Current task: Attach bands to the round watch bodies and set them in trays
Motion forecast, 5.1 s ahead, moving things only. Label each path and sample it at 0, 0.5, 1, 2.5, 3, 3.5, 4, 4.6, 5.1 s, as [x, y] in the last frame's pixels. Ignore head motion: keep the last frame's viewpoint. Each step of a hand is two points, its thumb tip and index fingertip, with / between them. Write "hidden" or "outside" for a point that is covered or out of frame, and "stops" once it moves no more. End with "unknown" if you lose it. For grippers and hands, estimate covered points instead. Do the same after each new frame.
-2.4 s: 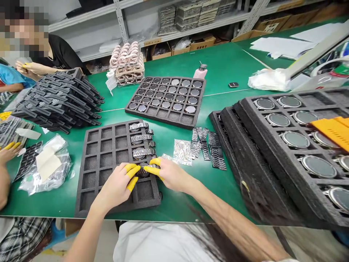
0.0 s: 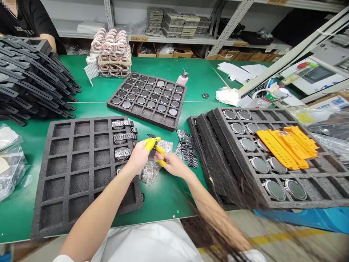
black metal link band: [152, 146] [156, 149] [158, 150] [179, 150] [166, 154] [169, 154] [173, 155] [168, 155] [151, 147]
round black watch body: [127, 104] [127, 104] [127, 104] [151, 123] [161, 147] [164, 145] [167, 147] [163, 153] [148, 133]
left hand: [160, 139]/[160, 140] [163, 141]/[158, 141] [165, 143]/[164, 147] [153, 121]/[150, 118] [151, 152]/[171, 142] [164, 153]/[173, 143] [165, 150]/[171, 143] [164, 155]/[163, 149] [159, 134]/[152, 132]
right hand: [157, 160]/[158, 164] [170, 143]/[168, 144] [167, 146]/[167, 145] [180, 141]/[170, 147] [164, 153]/[163, 160] [172, 147]/[165, 155] [176, 147]/[166, 153] [170, 142]/[168, 146] [154, 156]/[151, 157]

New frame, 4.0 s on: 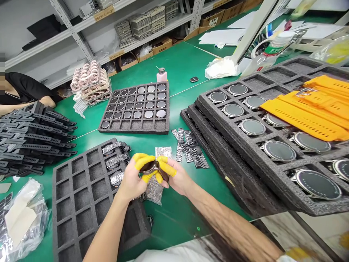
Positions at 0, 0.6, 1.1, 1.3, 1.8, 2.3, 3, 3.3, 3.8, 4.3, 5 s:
black metal link band: [161, 172] [161, 170] [136, 169] [144, 163] [153, 164] [153, 163] [155, 168] stops
round black watch body: [149, 167] [153, 170] [128, 157] [141, 163] [148, 166] [147, 165] [141, 162] [145, 164] [148, 166] stops
left hand: [152, 169]/[155, 160] [157, 171]/[154, 165] [137, 156]/[138, 151] [151, 164]/[147, 154] [156, 168]/[154, 156] [155, 167]/[154, 156] [151, 161]/[150, 158] [144, 164]/[152, 154] [141, 170]/[155, 156] [141, 170]/[154, 156] [148, 168]/[155, 154]
right hand: [158, 164]/[156, 170] [157, 156]/[161, 158] [155, 169]/[154, 171] [154, 159]/[155, 160] [159, 164]/[159, 164] [161, 163]/[156, 163] [161, 158]/[159, 158] [156, 165]/[154, 170] [149, 176]/[154, 179] [150, 171]/[154, 175] [154, 164]/[155, 170]

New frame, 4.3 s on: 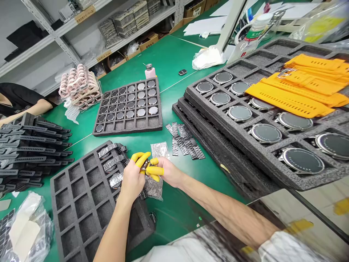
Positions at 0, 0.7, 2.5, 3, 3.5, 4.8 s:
black metal link band: [149, 167] [150, 168] [140, 219] stops
round black watch body: [144, 164] [144, 164] [134, 223] stops
black metal link band: hidden hidden hidden [177, 132] [146, 178] [131, 167]
right hand: [146, 170]/[150, 174] [148, 163]/[152, 168] [151, 203]/[144, 188] [180, 142]/[182, 140] [144, 179]/[145, 175] [149, 173]/[158, 169]

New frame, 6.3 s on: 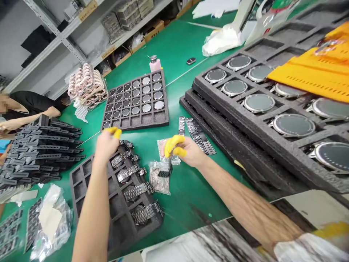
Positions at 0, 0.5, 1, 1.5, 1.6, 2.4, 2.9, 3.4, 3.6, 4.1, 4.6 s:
black metal link band: [167, 164] [175, 152] [166, 164] [162, 164] [162, 164] [159, 162] [158, 163] [150, 157] [158, 156] [137, 160] [146, 153]
round black watch body: [106, 125] [108, 123] [137, 147] [152, 156] [152, 157] [152, 158] [151, 160] [139, 158] [153, 156] [128, 155] [142, 153]
left hand: [121, 133]/[120, 130] [110, 126]/[107, 125] [140, 144]/[136, 143] [148, 161]/[157, 147] [148, 161]/[157, 148] [155, 160]/[158, 149] [155, 162]/[157, 150] [149, 156]/[142, 151] [158, 159]/[156, 153] [134, 150]/[138, 151] [150, 155]/[147, 147]
right hand: [175, 152]/[170, 153] [173, 145]/[170, 150] [155, 156]/[155, 159] [152, 164]/[158, 165] [152, 163]/[158, 164] [153, 156]/[160, 162] [154, 158]/[160, 163] [156, 159]/[161, 155] [161, 150]/[162, 145] [165, 161]/[165, 164] [160, 159]/[161, 160]

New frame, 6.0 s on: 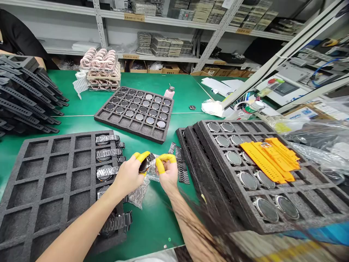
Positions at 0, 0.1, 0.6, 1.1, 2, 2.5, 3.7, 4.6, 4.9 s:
black metal link band: [151, 164] [151, 164] [148, 168] [148, 169] [150, 169] [151, 168] [138, 164] [153, 166] [151, 165]
round black watch body: [145, 164] [145, 164] [143, 163] [145, 163] [145, 164] [147, 165] [133, 154] [147, 167] [145, 166]
left hand: [138, 171]/[147, 154] [138, 171]/[147, 155] [154, 166]/[153, 162] [136, 168]/[153, 158] [149, 170]/[156, 163] [151, 170]/[159, 160] [147, 154]/[144, 156] [154, 173]/[157, 164] [152, 171]/[155, 164]
right hand: [155, 158]/[160, 159] [155, 158]/[160, 159] [159, 163]/[157, 163] [147, 170]/[144, 177] [152, 165]/[150, 172] [156, 165]/[150, 170] [167, 166]/[167, 162] [171, 173]/[174, 175] [154, 165]/[156, 164]

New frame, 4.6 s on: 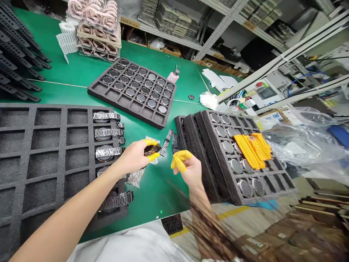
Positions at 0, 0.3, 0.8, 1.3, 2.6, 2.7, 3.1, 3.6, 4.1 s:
black metal link band: [155, 149] [154, 148] [151, 147] [152, 151] [152, 152] [151, 153] [151, 151] [155, 151] [153, 158]
left hand: [156, 155]/[158, 147] [155, 154]/[157, 148] [154, 151]/[154, 144] [163, 158]/[159, 155] [137, 149]/[155, 141] [137, 150]/[154, 144] [140, 149]/[156, 141] [154, 152]/[160, 145] [154, 143]/[157, 142]
right hand: [173, 157]/[174, 159] [156, 148]/[158, 148] [154, 148]/[155, 146] [159, 153]/[154, 151] [160, 150]/[152, 157] [158, 152]/[151, 158] [162, 148]/[151, 152] [162, 148]/[154, 155] [165, 146]/[153, 149]

